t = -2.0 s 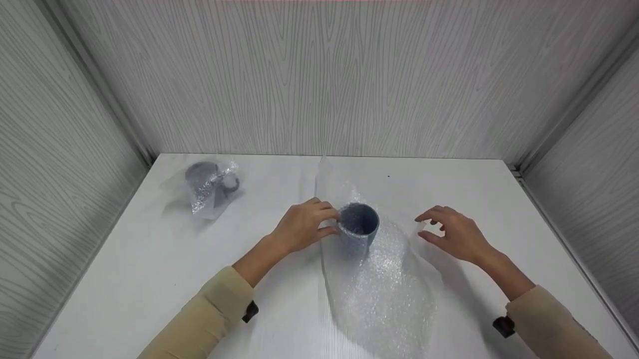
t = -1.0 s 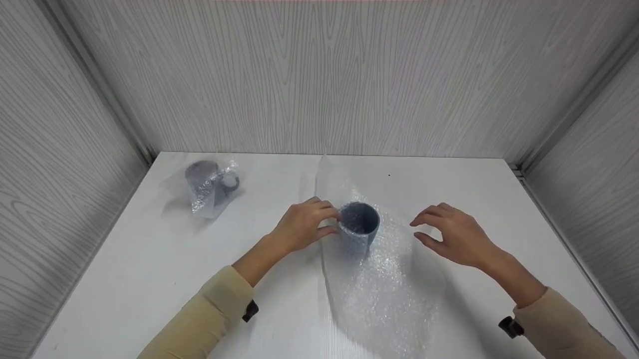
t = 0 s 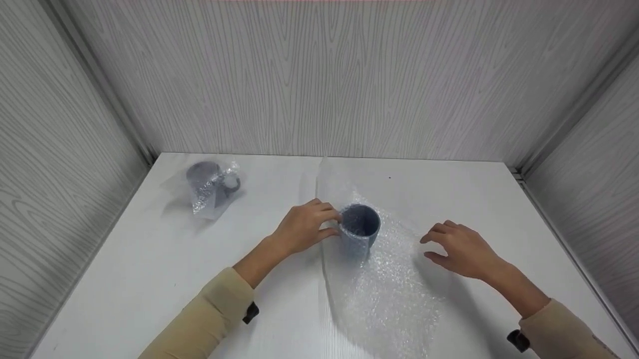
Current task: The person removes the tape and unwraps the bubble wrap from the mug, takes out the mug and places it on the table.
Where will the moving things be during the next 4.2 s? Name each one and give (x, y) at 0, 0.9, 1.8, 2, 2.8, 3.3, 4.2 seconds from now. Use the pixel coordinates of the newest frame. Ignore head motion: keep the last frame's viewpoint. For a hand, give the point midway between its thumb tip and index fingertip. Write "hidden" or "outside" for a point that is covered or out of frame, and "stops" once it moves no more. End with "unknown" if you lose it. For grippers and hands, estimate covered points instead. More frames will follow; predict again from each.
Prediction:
right hand: (421, 244) (431, 257) (423, 248) (412, 242) (375, 228) (367, 231) (369, 232)

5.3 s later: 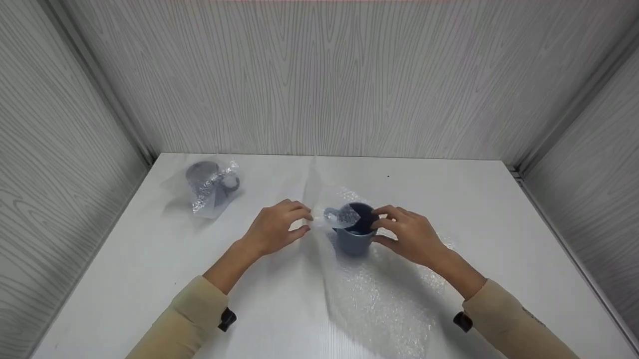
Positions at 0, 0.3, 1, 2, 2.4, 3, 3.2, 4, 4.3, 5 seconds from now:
clear bubble wrap sheet: (367, 260) (364, 260) (358, 259) (355, 259) (355, 260) (355, 260) (355, 260) (353, 259) stops
left hand: (306, 219) (299, 223) (283, 235) (272, 236) (276, 229) (315, 242) (329, 257) (319, 262) (303, 260) (284, 269)

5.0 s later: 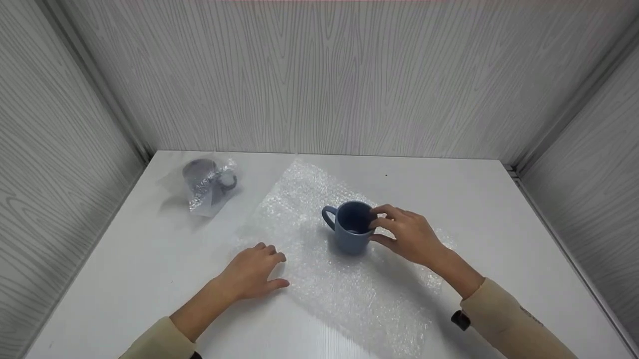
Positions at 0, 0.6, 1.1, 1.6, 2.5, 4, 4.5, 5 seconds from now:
left hand: (281, 267) (282, 269) (281, 268) (281, 267) (314, 237) (368, 218) stops
right hand: (365, 229) (365, 230) (366, 231) (368, 225) (385, 254) (387, 261) stops

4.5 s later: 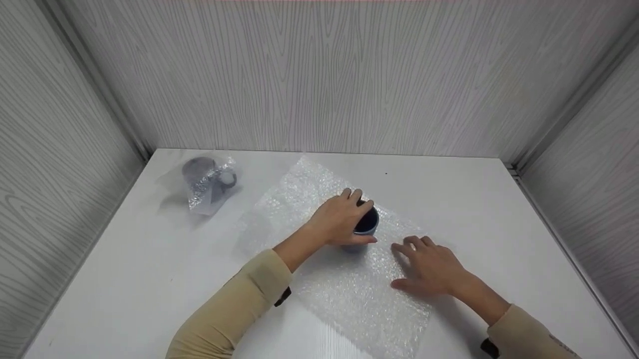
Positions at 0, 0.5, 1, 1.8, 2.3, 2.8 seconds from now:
blue ceramic mug: (358, 224) (358, 224) (352, 223) (312, 220) (281, 228) (246, 235)
clear bubble wrap sheet: (346, 254) (346, 254) (347, 255) (356, 254) (364, 252) (372, 250)
left hand: (369, 217) (367, 216) (361, 215) (320, 210) (289, 217) (257, 221)
right hand: (388, 260) (388, 260) (387, 259) (396, 260) (403, 260) (411, 258)

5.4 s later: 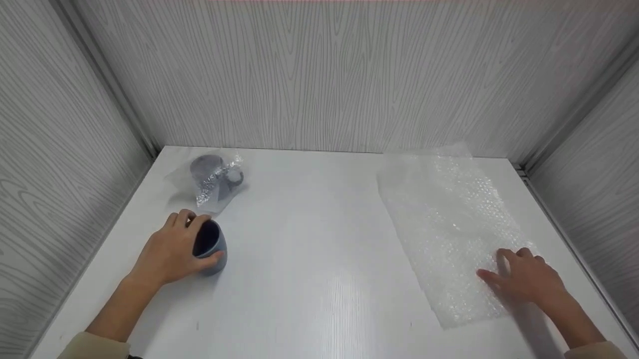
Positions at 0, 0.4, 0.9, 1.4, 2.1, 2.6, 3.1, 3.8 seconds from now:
clear bubble wrap sheet: (459, 235) (474, 236) (486, 236) (493, 235) stops
right hand: (484, 258) (498, 261) (506, 261) (512, 262) (476, 252) (452, 255) (447, 258) unknown

